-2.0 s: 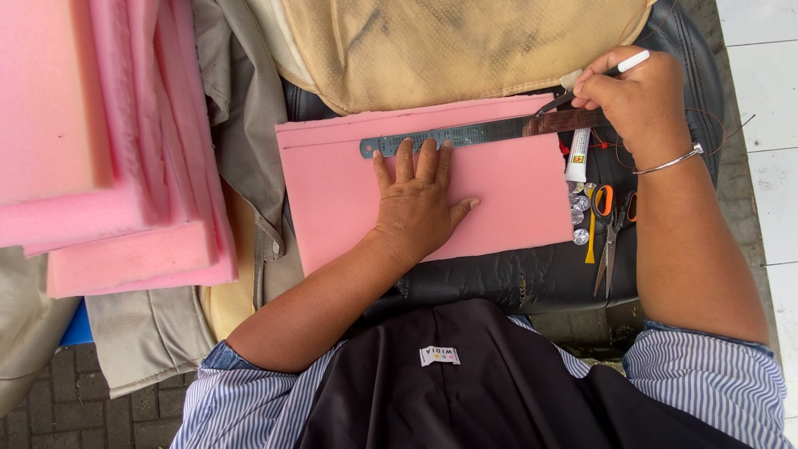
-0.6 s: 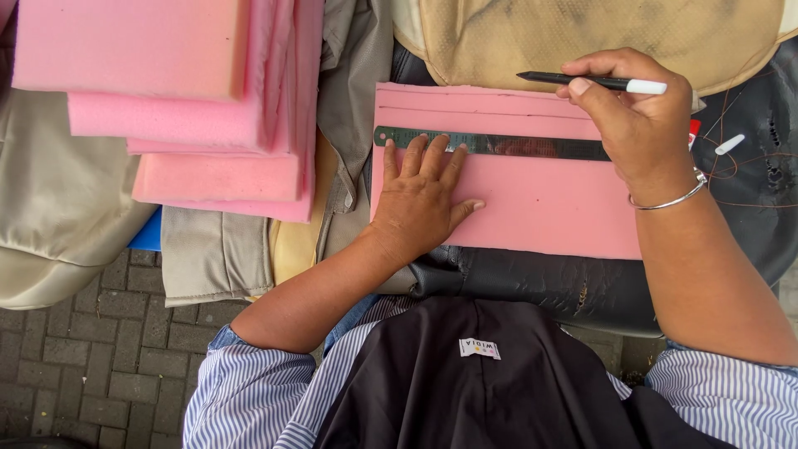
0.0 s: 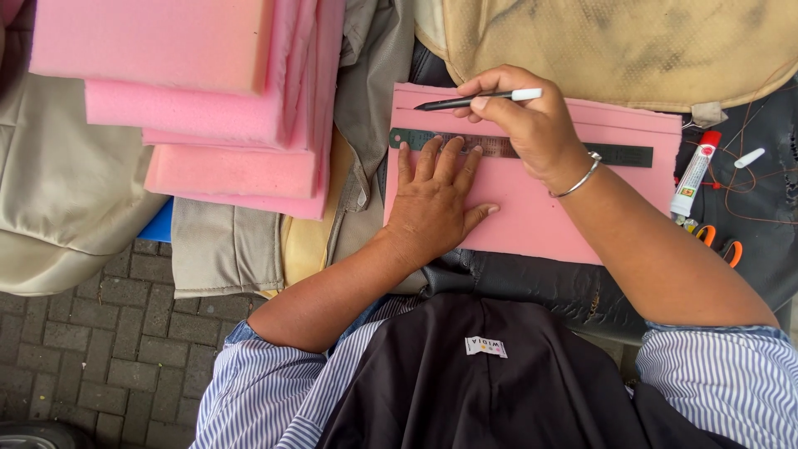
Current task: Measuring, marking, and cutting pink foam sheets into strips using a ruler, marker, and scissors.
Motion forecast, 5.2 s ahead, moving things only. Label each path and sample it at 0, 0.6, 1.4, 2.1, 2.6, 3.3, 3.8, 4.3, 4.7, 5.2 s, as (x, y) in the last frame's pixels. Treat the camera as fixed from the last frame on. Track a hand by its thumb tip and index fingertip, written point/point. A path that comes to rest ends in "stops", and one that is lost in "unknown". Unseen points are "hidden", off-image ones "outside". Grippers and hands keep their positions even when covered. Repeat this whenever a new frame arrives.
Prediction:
steel ruler: (520, 148) (517, 148) (519, 148) (518, 148) (575, 159) (585, 152) stops
black marker with white end: (479, 100) (443, 116) (465, 119) (596, 126) (692, 111) (633, 125) (601, 131) (610, 135) (674, 136) (735, 142)
left hand: (497, 208)/(476, 148) (497, 207)/(473, 143) (495, 207)/(472, 147) (494, 207)/(473, 148) (548, 222)/(529, 157) (560, 216)/(542, 151) stops
right hand: (475, 101)/(461, 92) (444, 121)/(436, 112) (459, 122)/(454, 117) (589, 131)/(581, 125) (687, 113)/(683, 102) (631, 127)/(623, 119) (599, 132)/(591, 123) (612, 139)/(599, 130) (677, 138)/(660, 133) (735, 141)/(721, 138)

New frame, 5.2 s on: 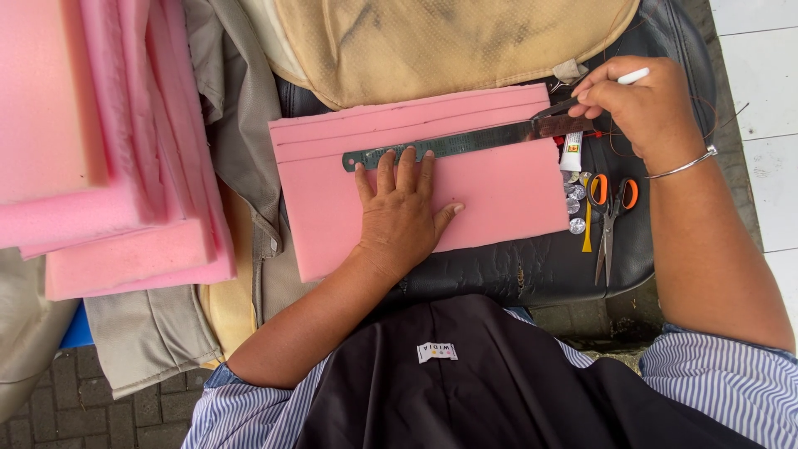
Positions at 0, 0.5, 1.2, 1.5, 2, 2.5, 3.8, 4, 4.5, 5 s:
steel ruler: (470, 141) (458, 150) (403, 172) (403, 175) (401, 175) (401, 178) (403, 175) (405, 175) (452, 169) (459, 163)
black marker with white end: (590, 96) (642, 76) (444, 103) (443, 96) (357, 131) (323, 159) (437, 145) (479, 140) (539, 109) (515, 123)
left hand: (461, 205)/(427, 153) (452, 213)/(417, 160) (398, 236)/(364, 186) (397, 237)/(363, 187) (397, 237)/(364, 188) (395, 238)/(362, 186) (396, 239)/(366, 187) (394, 237)/(364, 187) (452, 231)/(414, 177) (458, 226)/(424, 172)
right hand: (590, 95)/(577, 96) (632, 75)/(627, 71) (437, 104)/(426, 99) (437, 96)/(424, 93) (353, 133)/(345, 129) (322, 162)/(313, 156) (432, 150)/(425, 141) (473, 144)/(467, 140) (536, 112)/(529, 100) (511, 125)/(503, 116)

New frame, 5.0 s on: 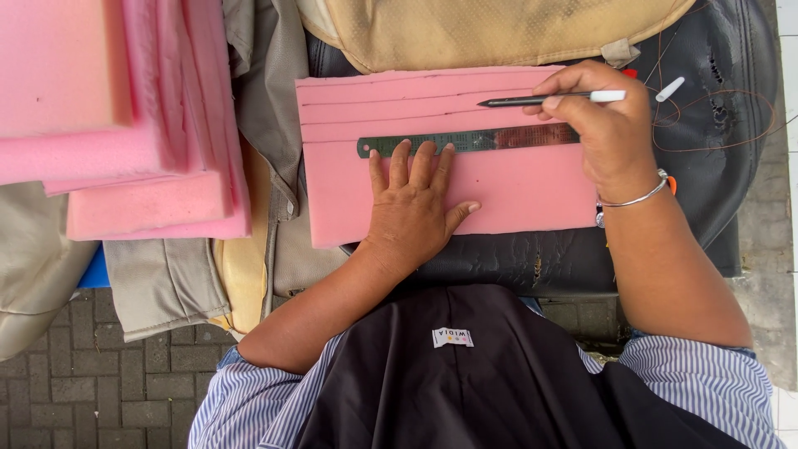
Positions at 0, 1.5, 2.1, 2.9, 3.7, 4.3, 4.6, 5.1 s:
pink foam sheet with marked lines: (449, 153) (449, 153) (449, 153) (449, 153) (449, 155) (417, 92) (365, 70) (395, 43)
steel ruler: (486, 140) (460, 138) (470, 129) (476, 131) (475, 146) (670, 30) (541, 59) (495, 134)
black marker with white end: (552, 100) (472, 115) (552, 107) (677, 98) (584, 121) (709, 136) (552, 136) hidden
orange and black scissors: (670, 188) (670, 188) (670, 188) (670, 188) (670, 188) (670, 188) (670, 188) (639, 217)
left hand: (477, 206)/(448, 146) (476, 206)/(445, 149) (473, 205)/(444, 147) (473, 205)/(446, 147) (374, 103)/(367, 80) (299, 79)/(288, 83) (232, 50)/outside (261, 22)/outside
right hand: (547, 102)/(540, 90) (482, 116)/(474, 110) (555, 113)/(544, 111) (679, 103)/(669, 91) (578, 168)/(559, 138) (666, 127)/(689, 86) (544, 163)/(559, 112) (654, 219)/(651, 159)

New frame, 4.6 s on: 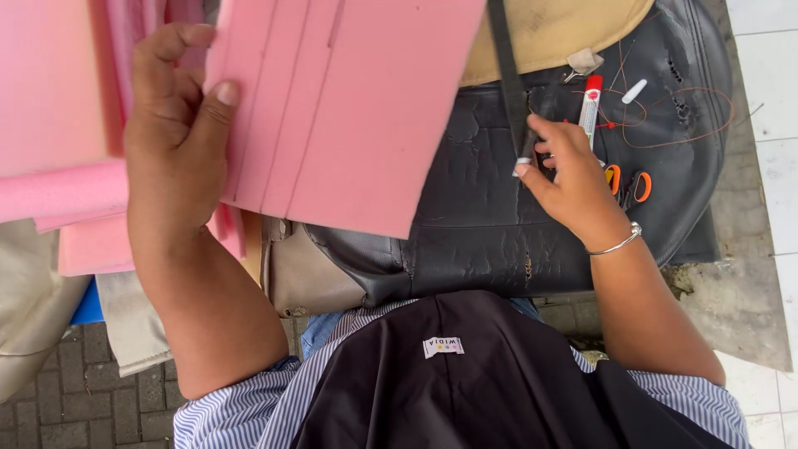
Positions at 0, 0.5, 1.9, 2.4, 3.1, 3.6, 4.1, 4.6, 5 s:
pink foam sheet with marked lines: (349, 94) (375, 68) (415, 63) (427, 51) (409, 44) (422, 50) (433, 49) (436, 40) (434, 42)
steel ruler: (509, 75) (435, 147) stops
black marker with white end: (527, 143) hidden (524, 189) stops
orange and black scissors: (626, 196) (618, 212) (475, 133) (479, 129) (378, 189) (363, 170) (366, 167) (371, 164) (365, 161)
left hand: (225, 83)/(203, 39) (251, 57)/outside (370, 101)/(327, 75) (396, 101)/(372, 59) (378, 105)/(317, 39) (390, 114)/(335, 47) (400, 123)/(354, 57) (406, 128)/(365, 64) (408, 132)/(373, 64)
right hand: (525, 169)/(534, 121) (633, 214)/(624, 159) (515, 150)/(508, 111) (511, 153)/(508, 111) (451, 219)/(433, 188) (441, 206)/(431, 173) (441, 202)/(433, 173) (441, 200)/(434, 173) (447, 195)/(429, 172)

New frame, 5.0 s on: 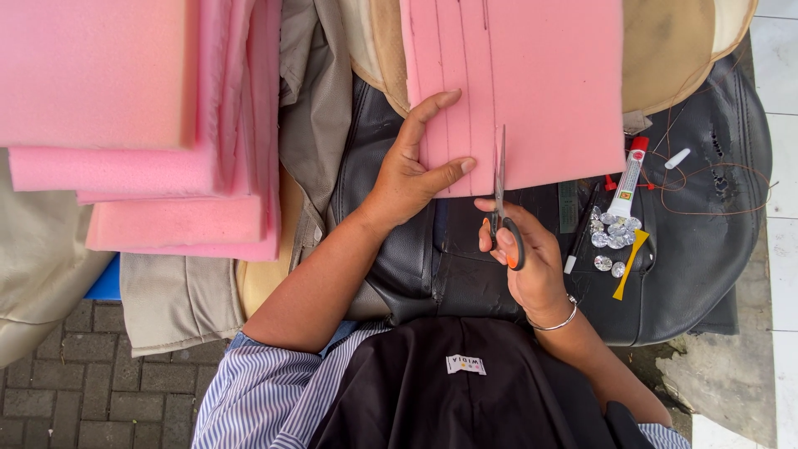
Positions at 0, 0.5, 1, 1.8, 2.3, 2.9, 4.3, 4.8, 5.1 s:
pink foam sheet with marked lines: (517, 85) (531, 93) (531, 98) (494, 84) (491, 52) (514, 32) (524, 49) (522, 53) (538, 49)
orange and black scissors: (500, 208) (496, 203) (494, 219) (517, 211) (528, 153) (493, 144) (499, 141) (492, 154) (503, 146)
left hand: (471, 163)/(451, 94) (457, 145)/(446, 103) (470, 159)/(466, 106) (448, 141)/(437, 86) (424, 91)/(404, 31) (456, 108)/(438, 35) (469, 140)/(470, 62) (467, 151)/(468, 68) (469, 163)/(475, 83)
right hand: (499, 231)/(481, 204) (496, 223)/(482, 206) (481, 227)/(480, 206) (529, 230)/(495, 224) (543, 158)/(497, 178) (491, 157)/(474, 145) (489, 152)/(480, 149) (479, 168)/(477, 159) (493, 158)/(489, 151)

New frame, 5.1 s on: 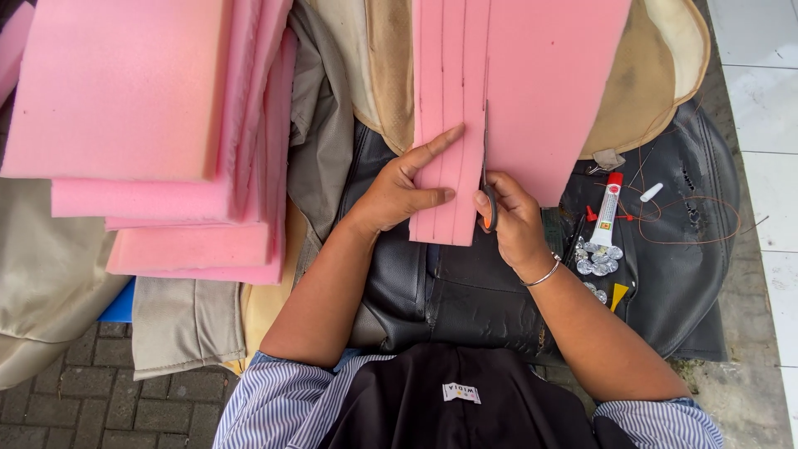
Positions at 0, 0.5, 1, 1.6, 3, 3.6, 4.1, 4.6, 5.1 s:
pink foam sheet with marked lines: (507, 100) (511, 105) (490, 117) (492, 119) (486, 136) (487, 140) (489, 139) (485, 138) (473, 136)
orange and black scissors: (485, 181) (489, 181) (474, 191) (471, 196) (476, 184) (475, 192) (479, 187) (476, 181) (467, 178)
left hand: (454, 196)/(456, 127) (457, 204)/(462, 135) (435, 148)/(423, 93) (440, 152)/(425, 92) (443, 160)/(441, 121) (445, 165)/(443, 118) (450, 171)/(448, 122) (447, 169)/(445, 122) (434, 130)/(430, 93)
right hand: (476, 192)/(473, 185) (481, 191)/(480, 181) (464, 208)/(460, 199) (460, 215)/(459, 207) (465, 195)/(465, 205) (464, 204)/(464, 202) (468, 198)/(467, 195) (468, 191)/(466, 191) (457, 187)/(462, 198)

